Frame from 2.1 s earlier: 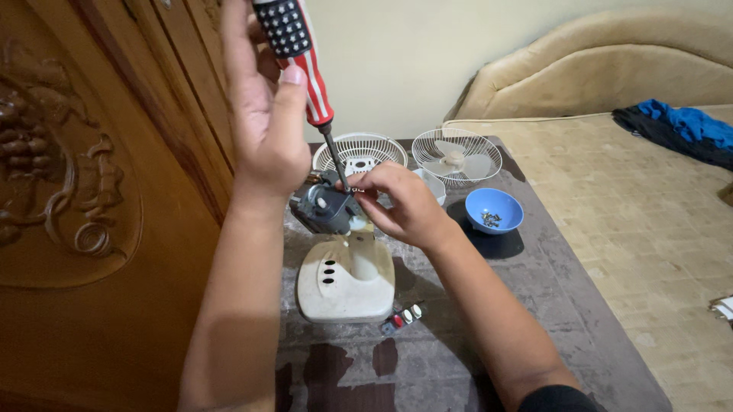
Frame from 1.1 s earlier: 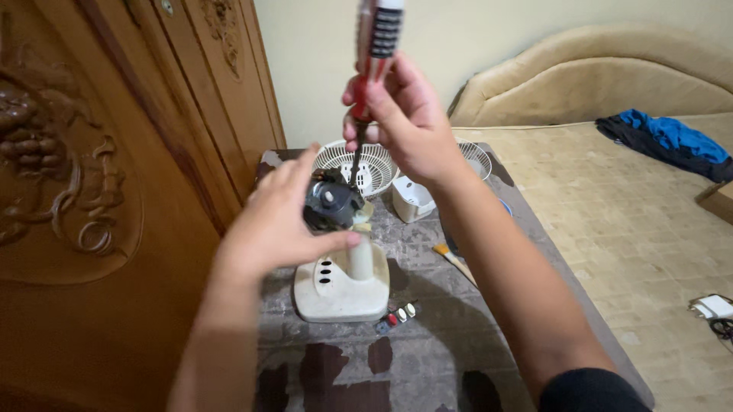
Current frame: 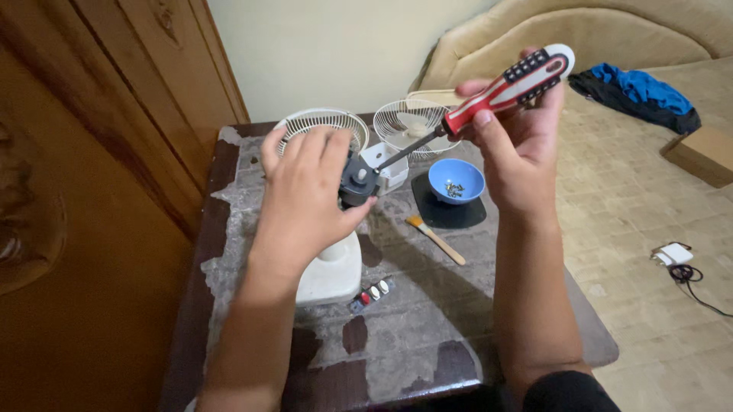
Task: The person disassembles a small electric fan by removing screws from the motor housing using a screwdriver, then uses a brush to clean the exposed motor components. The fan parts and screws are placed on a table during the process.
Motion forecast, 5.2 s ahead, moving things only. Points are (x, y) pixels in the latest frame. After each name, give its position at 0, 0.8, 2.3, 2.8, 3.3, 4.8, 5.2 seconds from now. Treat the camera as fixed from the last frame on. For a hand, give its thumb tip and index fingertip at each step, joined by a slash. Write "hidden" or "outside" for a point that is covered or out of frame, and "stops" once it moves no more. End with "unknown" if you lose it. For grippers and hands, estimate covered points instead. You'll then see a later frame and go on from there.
screwdriver with stars-and-stripes handle: (475, 111) (499, 117) (520, 120) (511, 132) (469, 194) (451, 249) (454, 240)
white fan stand with exposed motor: (334, 232) (337, 233) (338, 221) (322, 215) (294, 204) (304, 212) (301, 212)
switch block with red and white buttons: (370, 295) (370, 295) (370, 295) (350, 288) (297, 281) (268, 266) (268, 266)
left hand: (374, 199)/(351, 136) (398, 202)/(373, 153) (391, 227)/(318, 184) (353, 195)/(342, 182) (356, 184)/(334, 187) (392, 258)/(396, 221) (389, 252)/(397, 219)
right hand: (479, 112)/(531, 57) (539, 95)/(589, 49) (555, 89)/(607, 55) (538, 100)/(578, 67) (495, 177)/(512, 169) (457, 253)/(448, 242) (460, 242)/(454, 235)

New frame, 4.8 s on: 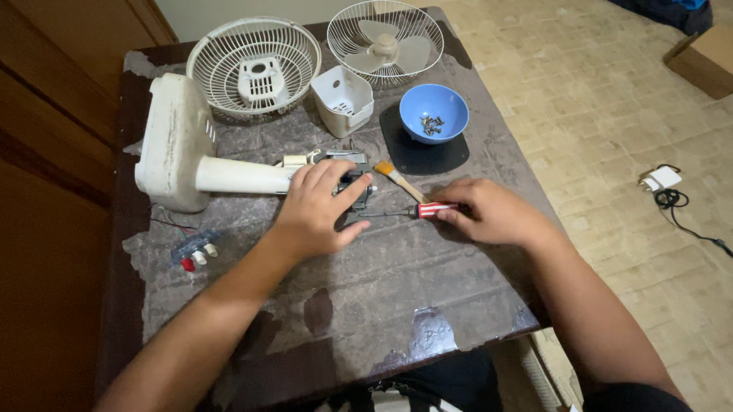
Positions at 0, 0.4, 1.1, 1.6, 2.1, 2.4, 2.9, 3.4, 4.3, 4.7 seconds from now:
screwdriver with stars-and-stripes handle: (433, 211) (437, 199) stops
left hand: (360, 225)/(363, 180) (357, 217)/(364, 177) (358, 215)/(364, 180) (357, 218)/(365, 180) (359, 219)/(362, 179) (358, 218)/(362, 180) (359, 216)/(364, 179) (349, 213)/(365, 180) (358, 217)/(365, 179) (359, 217)/(365, 180)
right hand: (440, 216)/(430, 201) (444, 202)/(437, 191) (445, 199)/(437, 190) (447, 213)/(437, 191) (445, 212)/(434, 184) (445, 204)/(436, 184) stops

